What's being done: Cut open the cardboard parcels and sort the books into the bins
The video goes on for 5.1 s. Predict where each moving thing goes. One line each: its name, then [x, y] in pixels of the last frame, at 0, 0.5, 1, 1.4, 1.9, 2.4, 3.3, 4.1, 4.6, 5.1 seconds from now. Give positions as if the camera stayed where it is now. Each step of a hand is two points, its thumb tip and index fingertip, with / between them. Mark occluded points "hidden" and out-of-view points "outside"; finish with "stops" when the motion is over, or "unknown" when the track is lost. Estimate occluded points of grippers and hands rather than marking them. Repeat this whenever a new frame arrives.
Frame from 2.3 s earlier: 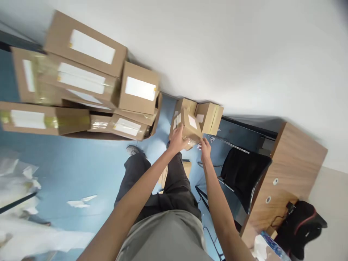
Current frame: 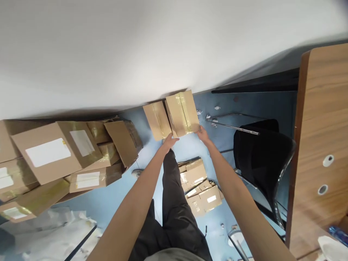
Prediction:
large cardboard parcel with yellow tape: [177, 121] [171, 129] outside hidden hidden hidden outside stops

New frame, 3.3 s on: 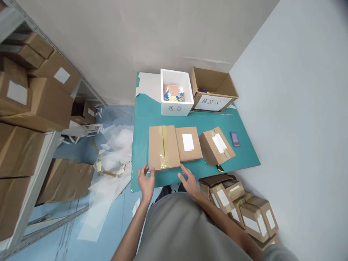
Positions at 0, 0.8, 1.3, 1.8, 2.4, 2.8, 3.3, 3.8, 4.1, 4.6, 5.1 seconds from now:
small cardboard parcel with white labels: [217, 146] [217, 146] [217, 146] [217, 146] [214, 146] [206, 141] [202, 123] stops
large cardboard parcel with yellow tape: [164, 148] [164, 148] [164, 148] [164, 148] [161, 150] [161, 143] [166, 123] stops
oblong cardboard parcel with white labels and loose tape: [189, 144] [194, 142] [202, 142] [224, 141] [240, 135] [240, 135] [240, 135] [240, 135] [246, 141] [238, 154] [231, 155]
left hand: [153, 167]/[148, 163] [184, 159]/[183, 151] [191, 162]/[186, 151] [189, 158]/[182, 150] [169, 169]/[155, 159] [173, 160]/[155, 150] [179, 140]/[162, 129] [181, 144]/[166, 140] [191, 155]/[185, 149] [188, 175]/[184, 172] [180, 177]/[175, 172]
right hand: [180, 174]/[180, 164] [201, 151]/[199, 151] [200, 152]/[195, 155] [204, 156]/[202, 154] [221, 157]/[227, 149] [215, 149]/[224, 145] [208, 127]/[214, 128] [209, 136]/[206, 135] [205, 151]/[200, 150] [203, 139]/[200, 138] [206, 153]/[205, 155]

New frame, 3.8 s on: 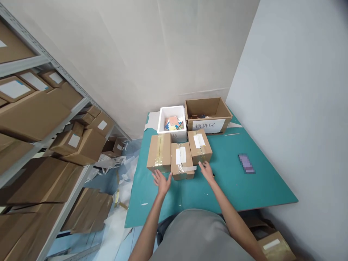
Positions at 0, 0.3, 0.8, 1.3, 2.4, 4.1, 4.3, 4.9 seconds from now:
oblong cardboard parcel with white labels and loose tape: [182, 160] [182, 165] [178, 179] [176, 180] [160, 198] [133, 206] [133, 206] [128, 202]
left hand: [171, 171]/[159, 168] [180, 184]/[176, 177] [177, 210]/[176, 206] [168, 211]/[167, 204] [157, 217]/[158, 215] [150, 221]/[156, 205] [150, 221]/[156, 205] [152, 204]/[155, 201]
right hand: [199, 161]/[202, 160] [194, 178]/[193, 177] [194, 164]/[193, 164] [199, 181]/[200, 183] [199, 200]/[196, 197] unknown

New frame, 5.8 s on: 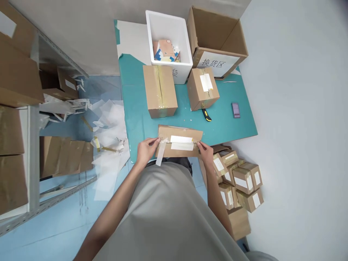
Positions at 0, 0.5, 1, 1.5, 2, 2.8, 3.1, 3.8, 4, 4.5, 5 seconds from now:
oblong cardboard parcel with white labels and loose tape: [179, 142] [175, 138] [177, 143] [178, 146] [191, 144] [180, 142] [168, 140] [166, 140] [174, 141] [184, 142] [182, 139]
left hand: [159, 140]/[160, 140] [153, 144]/[153, 136] [159, 146]/[158, 144] [163, 149]/[159, 146] [196, 167]/[196, 152] [164, 149]/[161, 144] [146, 147]/[143, 143] [144, 149]/[140, 144] [159, 150]/[155, 145] [170, 154]/[164, 142] [165, 138]/[161, 136]
right hand: [198, 144]/[196, 143] [192, 147]/[191, 143] [195, 149]/[192, 147] [195, 151]/[194, 149] [211, 151]/[203, 151] [195, 152]/[195, 150] [174, 160]/[177, 148] [165, 164]/[171, 150] [186, 158]/[190, 147] [200, 149]/[200, 148] [199, 137]/[198, 139]

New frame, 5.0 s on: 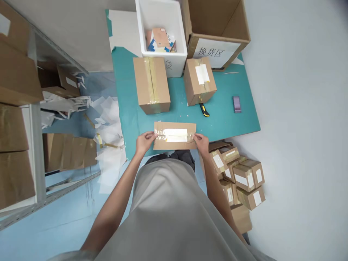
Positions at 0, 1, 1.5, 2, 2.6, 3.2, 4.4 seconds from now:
small cardboard parcel with white labels: [200, 80] [205, 77] [213, 77] stops
large cardboard parcel with yellow tape: [152, 84] [180, 85] [186, 82] stops
yellow and black utility knife: [204, 110] [204, 110] [205, 108] [207, 124] [197, 131] [170, 135] [177, 135]
left hand: [158, 135]/[154, 133] [179, 99]/[171, 95] [185, 103]/[175, 96] [165, 139]/[149, 126] [163, 141]/[156, 125] [159, 141]/[155, 125] [159, 141]/[155, 125]
right hand: [193, 134]/[193, 136] [209, 93]/[213, 91] [203, 107]/[210, 106] [204, 124]/[204, 124] [196, 137]/[197, 137] [170, 137]/[170, 131] [180, 138]/[181, 133]

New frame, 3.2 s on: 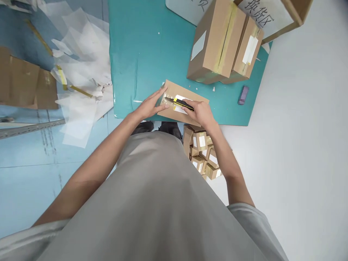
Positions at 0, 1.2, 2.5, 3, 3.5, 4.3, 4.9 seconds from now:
oblong cardboard parcel with white labels and loose tape: [182, 104] [184, 105] [174, 101] [183, 100] [195, 107] stops
yellow and black utility knife: [183, 104] [191, 108] [228, 122] [215, 112] [218, 109] [191, 120] [188, 130]
left hand: [169, 108]/[167, 86] [169, 107]/[167, 87] [159, 91]/[162, 77] [163, 97]/[157, 83] [185, 99]/[185, 93] stops
right hand: [183, 108]/[182, 100] [193, 112]/[194, 107] [225, 125]/[221, 128] [211, 116]/[206, 116] [216, 113]/[218, 111] [190, 126]/[193, 115] [189, 139]/[190, 127]

